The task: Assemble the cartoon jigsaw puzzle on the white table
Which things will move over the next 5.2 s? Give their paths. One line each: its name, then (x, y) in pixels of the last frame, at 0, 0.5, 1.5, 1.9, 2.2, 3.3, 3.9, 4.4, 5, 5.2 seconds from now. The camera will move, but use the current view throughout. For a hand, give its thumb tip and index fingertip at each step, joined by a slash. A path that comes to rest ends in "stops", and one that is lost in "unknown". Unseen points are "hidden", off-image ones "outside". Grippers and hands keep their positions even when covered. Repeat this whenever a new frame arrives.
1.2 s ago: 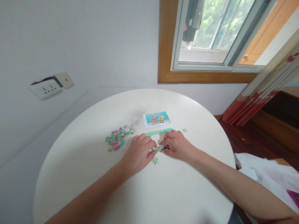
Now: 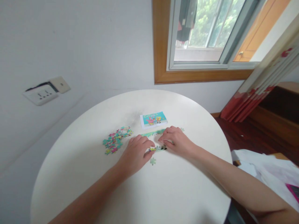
light green jigsaw piece: (153, 161) (153, 161) (154, 163) (157, 163) (157, 152) (152, 145) (151, 145) (151, 140) (149, 141) (148, 144)
left hand: (152, 151)/(153, 148) (154, 152)/(155, 150) (145, 141)/(146, 140) (145, 143)/(146, 140) (146, 146)/(148, 142) (151, 154)/(150, 150) (151, 154)/(149, 150) (142, 141)/(144, 142) (148, 148)/(152, 140) (146, 145)/(150, 144)
right hand: (164, 141)/(159, 143) (167, 150)/(165, 147) (155, 166)/(152, 162) (158, 168)/(155, 163) (158, 153)/(156, 153) (154, 145)/(152, 146) (154, 145)/(151, 145) (155, 143)/(152, 142) (154, 144)/(151, 145) (155, 144)/(152, 145)

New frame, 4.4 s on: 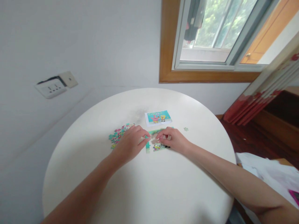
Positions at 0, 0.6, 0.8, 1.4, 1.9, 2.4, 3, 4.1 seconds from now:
light green jigsaw piece: (156, 138) (154, 138) (153, 141) (152, 141) (152, 148) (153, 150) (153, 150) (151, 152)
left hand: (147, 138)/(149, 139) (153, 145)/(157, 138) (151, 142)/(154, 141) (149, 141)/(151, 142) (151, 145)/(150, 149) (151, 147)/(151, 149) (150, 147)/(149, 150) (144, 152)/(146, 148)
right hand: (160, 141)/(157, 140) (159, 141)/(156, 142) (160, 141)/(157, 143) (160, 143)/(157, 144) (158, 148)/(156, 148) (160, 152)/(157, 151) (159, 151)/(157, 151) (158, 155)/(150, 150)

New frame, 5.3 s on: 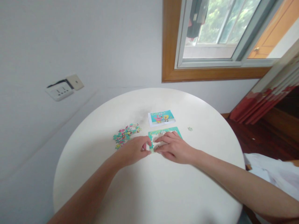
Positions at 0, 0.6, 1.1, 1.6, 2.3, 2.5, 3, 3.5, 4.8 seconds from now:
pale green jigsaw piece: (190, 129) (190, 129) (190, 129) (190, 129) (191, 128) (191, 128) (184, 134) (177, 143) (179, 139)
left hand: (148, 152)/(149, 147) (152, 149)/(150, 146) (151, 145)/(151, 143) (153, 147)/(154, 145) (153, 143)/(153, 142) (154, 144)/(155, 142) (166, 153)/(173, 146) (167, 155)/(172, 149) (169, 153)/(175, 148)
right hand: (162, 153)/(155, 153) (183, 125)/(176, 124) (193, 118)/(188, 118) (198, 126)/(193, 125) (193, 129)/(191, 129) (193, 130)/(192, 130) (186, 135)/(185, 134) (180, 144)/(178, 144) (185, 139)/(178, 140)

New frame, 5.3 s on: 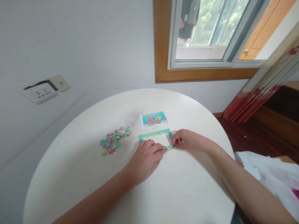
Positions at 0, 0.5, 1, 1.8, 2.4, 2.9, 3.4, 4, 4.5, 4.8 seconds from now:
left hand: (162, 157)/(168, 152) (163, 156)/(168, 153) (162, 155)/(168, 151) (140, 151)/(145, 140) (140, 157)/(144, 136) (141, 157)/(144, 137) (139, 152)/(141, 135) (132, 144)/(135, 131) (120, 130)/(122, 127) (123, 129)/(124, 129)
right hand: (177, 146)/(174, 147) (178, 146)/(173, 148) (175, 146)/(171, 149) (176, 142)/(170, 145) (178, 151)/(169, 128) (178, 148)/(167, 130) (178, 148)/(168, 130) (177, 145)/(168, 130) (177, 135)/(170, 130) (176, 136)/(169, 131)

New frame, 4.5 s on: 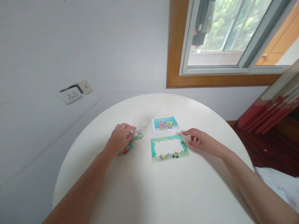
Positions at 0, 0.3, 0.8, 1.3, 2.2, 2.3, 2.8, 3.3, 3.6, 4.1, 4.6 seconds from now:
teal jigsaw piece with dark markings: hidden hidden hidden (135, 136) (144, 144) (144, 144) (146, 148) (141, 146) stops
left hand: (134, 132)/(135, 129) (137, 131)/(137, 131) (137, 129)/(136, 131) (137, 133)/(135, 136) (142, 141)/(140, 144) (142, 142)/(140, 144) (143, 145)/(142, 148) (137, 140)/(137, 143) (125, 137)/(129, 136) (126, 138)/(129, 136) (128, 138)/(131, 136)
right hand: (189, 142)/(182, 136) (188, 143)/(181, 137) (187, 142)/(181, 138) (188, 140)/(182, 137) (189, 140)/(182, 137) (188, 140)/(181, 138) (161, 146)/(156, 148) (150, 140)/(144, 142) (145, 147)/(143, 144) (146, 136)/(146, 135) (144, 137)/(145, 135)

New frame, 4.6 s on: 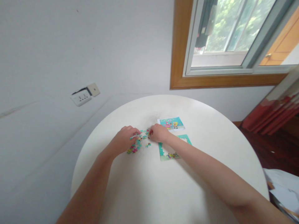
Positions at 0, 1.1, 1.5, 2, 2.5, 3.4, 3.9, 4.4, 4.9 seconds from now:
pink patterned jigsaw piece: hidden hidden (138, 133) (137, 133) (166, 128) (145, 144) stops
left hand: (136, 137)/(139, 135) (132, 144)/(134, 137) (127, 141)/(130, 134) (129, 140)/(131, 133) (134, 137)/(135, 132) (128, 139)/(132, 135) (137, 138)/(137, 132) (134, 142)/(137, 138) (135, 137)/(137, 133)
right hand: (151, 137)/(151, 134) (148, 134)/(144, 133) (136, 134)/(137, 131) (137, 133)/(137, 132) (166, 127)/(165, 129) (148, 133)/(147, 136) (143, 134)/(138, 133) (144, 135)/(140, 133) (144, 135)/(140, 134)

